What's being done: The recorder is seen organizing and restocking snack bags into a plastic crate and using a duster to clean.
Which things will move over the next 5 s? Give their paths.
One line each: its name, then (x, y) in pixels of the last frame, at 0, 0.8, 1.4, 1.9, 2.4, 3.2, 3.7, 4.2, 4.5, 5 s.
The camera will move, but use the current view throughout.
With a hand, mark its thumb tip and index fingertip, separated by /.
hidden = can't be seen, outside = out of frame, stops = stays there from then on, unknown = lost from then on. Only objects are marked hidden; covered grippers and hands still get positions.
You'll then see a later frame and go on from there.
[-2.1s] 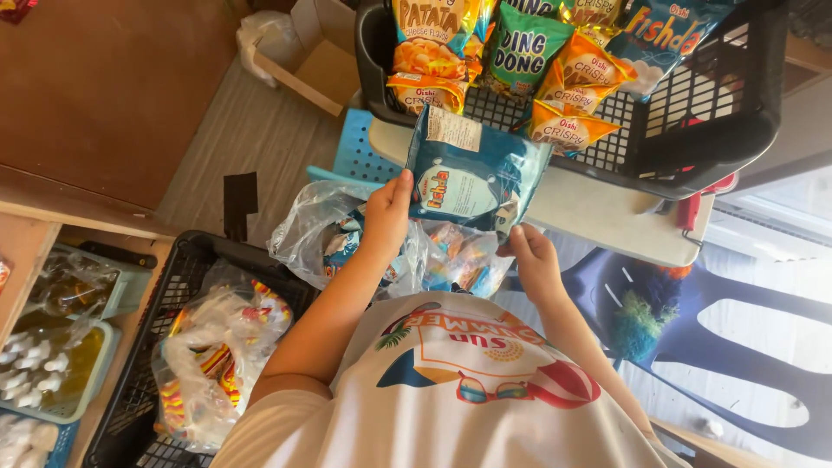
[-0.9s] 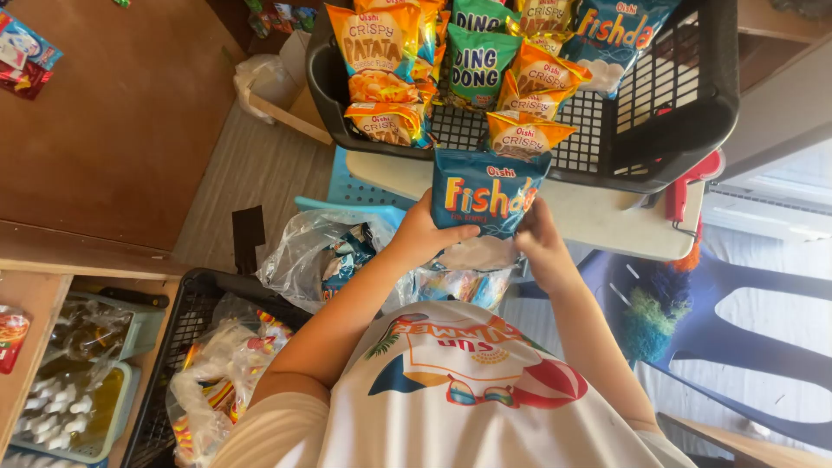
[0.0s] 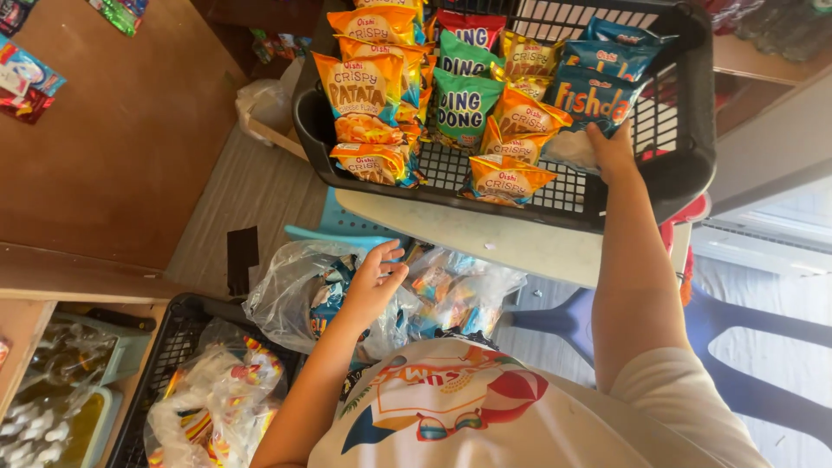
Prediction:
teal Fishda snack bag: (588, 117) hidden hidden hidden hidden hidden (563, 73) stops
teal Fishda snack bag: hidden hidden (335, 297) (326, 293) (280, 313) (210, 313) (307, 249) (367, 242) (393, 233) (615, 132)
teal Fishda snack bag: hidden hidden hidden hidden (265, 272) (273, 273) (532, 158) (544, 120) (534, 93) (534, 93)
clear plastic bag of teal snack packs: (318, 296) (339, 296) (346, 277) (337, 280) (306, 274) stops
left hand: (406, 270)/(398, 243) (307, 297)/(295, 284) (298, 340)/(284, 329) (294, 345)/(279, 328) (273, 344)/(260, 305) (202, 338)/(190, 318) (293, 274)/(286, 249) (354, 262)/(344, 237) (378, 255)/(370, 230) (444, 240)/(442, 210)
right hand: (586, 127)/(613, 105) (624, 158)/(626, 162) (338, 310)/(344, 313) (331, 292)/(345, 290) (286, 258)/(285, 268) (327, 280)/(333, 274) (641, 191)/(641, 173) (586, 107)/(584, 95) (560, 120)/(571, 106) (584, 168)/(611, 142)

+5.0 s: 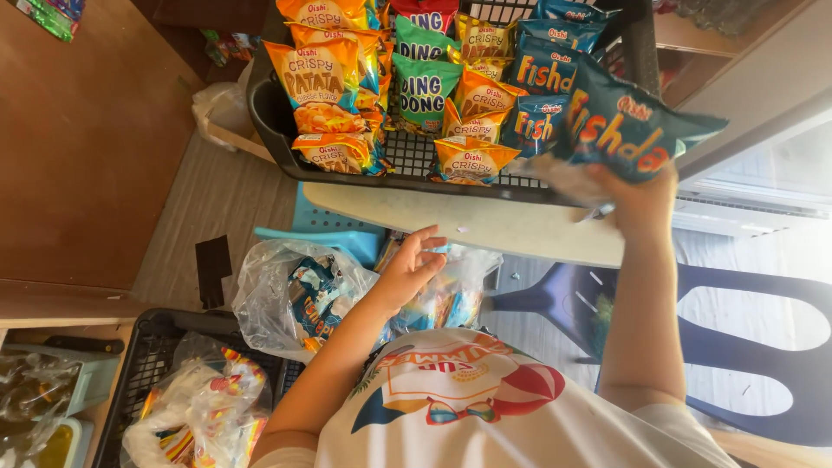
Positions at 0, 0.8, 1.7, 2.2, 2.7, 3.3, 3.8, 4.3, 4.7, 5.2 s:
teal Fishda snack bag: (611, 137) (544, 139) (558, 128) (539, 133) stops
teal Fishda snack bag: hidden hidden hidden hidden hidden (334, 284) (291, 328) (329, 322) (331, 300) (264, 336)
clear plastic bag of teal snack packs: (306, 296) (306, 296) (306, 296) (288, 301) (304, 293) (266, 294) (239, 317) stops
left hand: (441, 261)/(435, 228) (397, 267)/(397, 251) (397, 268)/(396, 252) (281, 307)/(257, 298) (304, 344)/(280, 339) (265, 356)/(247, 341) (268, 335)/(257, 322) (287, 347)/(279, 333) (275, 338)/(266, 325) (243, 329)/(215, 319)
right hand: (581, 175)/(606, 145) (528, 176)/(528, 167) (520, 102)/(533, 71) (524, 135)/(523, 121) (323, 326)/(323, 317) (330, 280)/(330, 269) (326, 309)/(321, 307) (358, 323)/(356, 286) (340, 301)/(326, 292) (277, 332)/(273, 312)

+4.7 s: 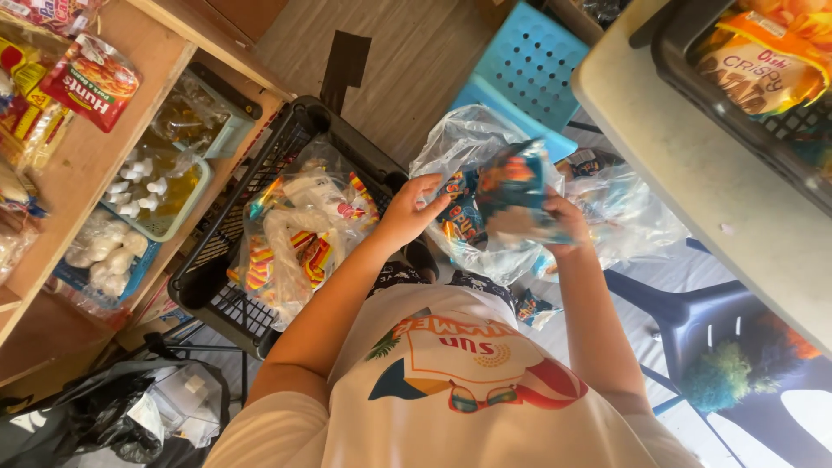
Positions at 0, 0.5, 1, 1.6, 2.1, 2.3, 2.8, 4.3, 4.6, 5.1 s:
teal Fishda snack bag: (517, 195) (465, 205) (456, 191) (400, 191) (392, 180) (395, 184) (385, 127) (642, 180) (686, 170) outside
teal Fishda snack bag: hidden hidden hidden (495, 193) (481, 189) (483, 190) (538, 190) outside outside outside
left hand: (444, 201)/(438, 180) (449, 182)/(415, 148) (443, 202)/(427, 166) (389, 203)/(378, 183) (381, 194)/(370, 174) (385, 198)/(376, 178) (393, 151)/(369, 125) (623, 182)/(604, 160) (664, 178)/(648, 144) outside
right hand: (531, 205)/(513, 182) (495, 215)/(483, 181) (483, 194)/(470, 179) (479, 218)/(466, 192) (479, 220)/(473, 209) (483, 221)/(480, 217) (522, 199)/(547, 176) outside outside outside

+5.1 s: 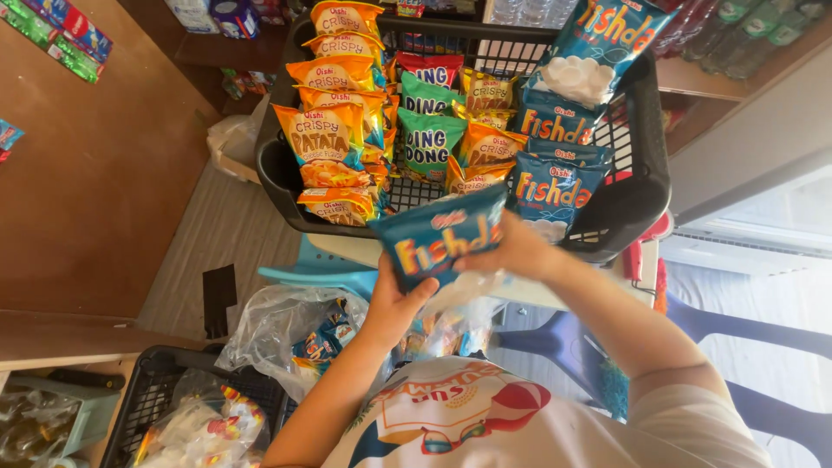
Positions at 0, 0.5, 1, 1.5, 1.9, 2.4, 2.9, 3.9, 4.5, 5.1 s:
teal Fishda snack bag: (446, 247) (574, 92) hidden hidden hidden hidden hidden (556, 107) stops
teal Fishda snack bag: hidden hidden hidden (317, 351) (332, 336) (325, 344) (279, 372) (529, 233) (552, 221) (566, 219)
clear plastic bag of teal snack packs: (296, 338) (296, 338) (296, 338) (309, 341) (319, 329) (319, 341) (295, 338) stops
left hand: (432, 284)/(404, 237) (373, 297)/(359, 269) (282, 340)/(254, 327) (311, 383)/(312, 354) (291, 406)/(291, 401) (285, 406)/(288, 404) (297, 382)/(283, 335) (505, 275)/(486, 218) (522, 280)/(508, 221) (517, 284)/(512, 232)
right hand: (468, 263)/(462, 214) (572, 115)/(607, 86) (504, 152)/(509, 148) (359, 372)/(348, 356) (343, 340)/(343, 334) (345, 341)/(343, 332) (345, 329)/(337, 334) (548, 269)/(585, 215) (537, 244)/(592, 213) (532, 248)/(536, 247)

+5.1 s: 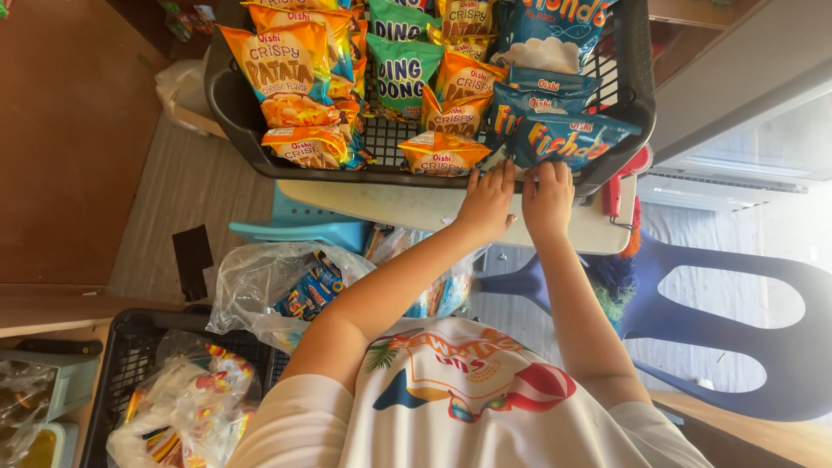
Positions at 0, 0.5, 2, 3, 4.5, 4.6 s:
teal Fishda snack bag: (566, 143) (561, 137) (561, 137) (561, 137) (529, 145) (527, 146)
teal Fishda snack bag: hidden hidden (292, 293) (399, 221) (528, 35) (521, 50)
clear plastic bag of teal snack packs: (289, 292) (289, 292) (282, 283) (247, 288) stops
left hand: (513, 218)/(508, 162) (504, 233)/(505, 177) (248, 333)/(220, 313) (358, 273)/(333, 219) (505, 163)/(477, 97) (505, 165)/(479, 100)
right hand: (530, 177)/(535, 175) (529, 189)/(530, 179) (297, 302)/(291, 297) (459, 180)/(458, 173) (552, 40)/(564, 32) (540, 56)/(563, 53)

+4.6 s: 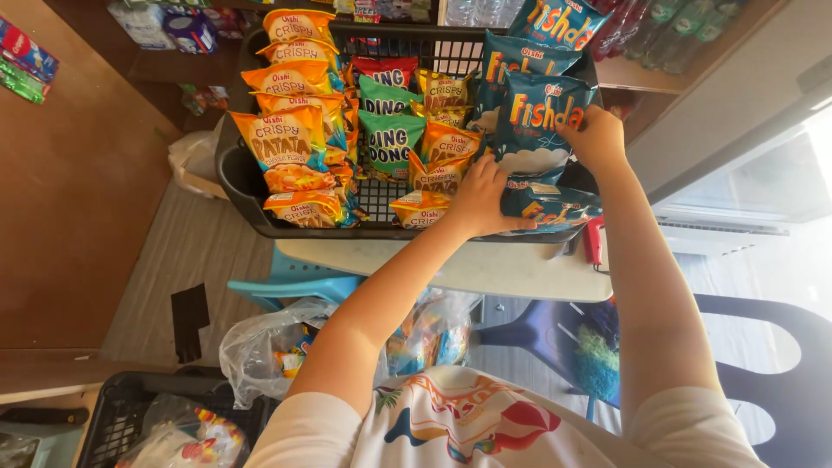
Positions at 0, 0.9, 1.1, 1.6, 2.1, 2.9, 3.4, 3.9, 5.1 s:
teal Fishda snack bag: (549, 208) (532, 193) (534, 192) (531, 198) (543, 197) stops
teal Fishda snack bag: (539, 124) (545, 112) (545, 112) (541, 118) (553, 112) hidden hidden hidden hidden
clear plastic bag of teal snack packs: (276, 348) (276, 348) (276, 348) (276, 348) (276, 348) (276, 348) (288, 359) (251, 362) (252, 352)
left hand: (533, 229)/(504, 169) (513, 189)/(478, 138) (519, 176)/(482, 125) (497, 94)/(491, 93) (464, 113)/(457, 92) (306, 369)/(252, 373) (281, 389)/(242, 415) (262, 363)/(228, 345) (246, 248)/(205, 230)
right hand: (557, 129)/(578, 125) (528, 192)/(567, 149) (534, 193)/(568, 152) (565, 183)/(615, 156) (598, 185)/(649, 166) (302, 321)/(283, 313) (329, 333)/(330, 335) (295, 342)/(311, 338) (434, 199)/(422, 176)

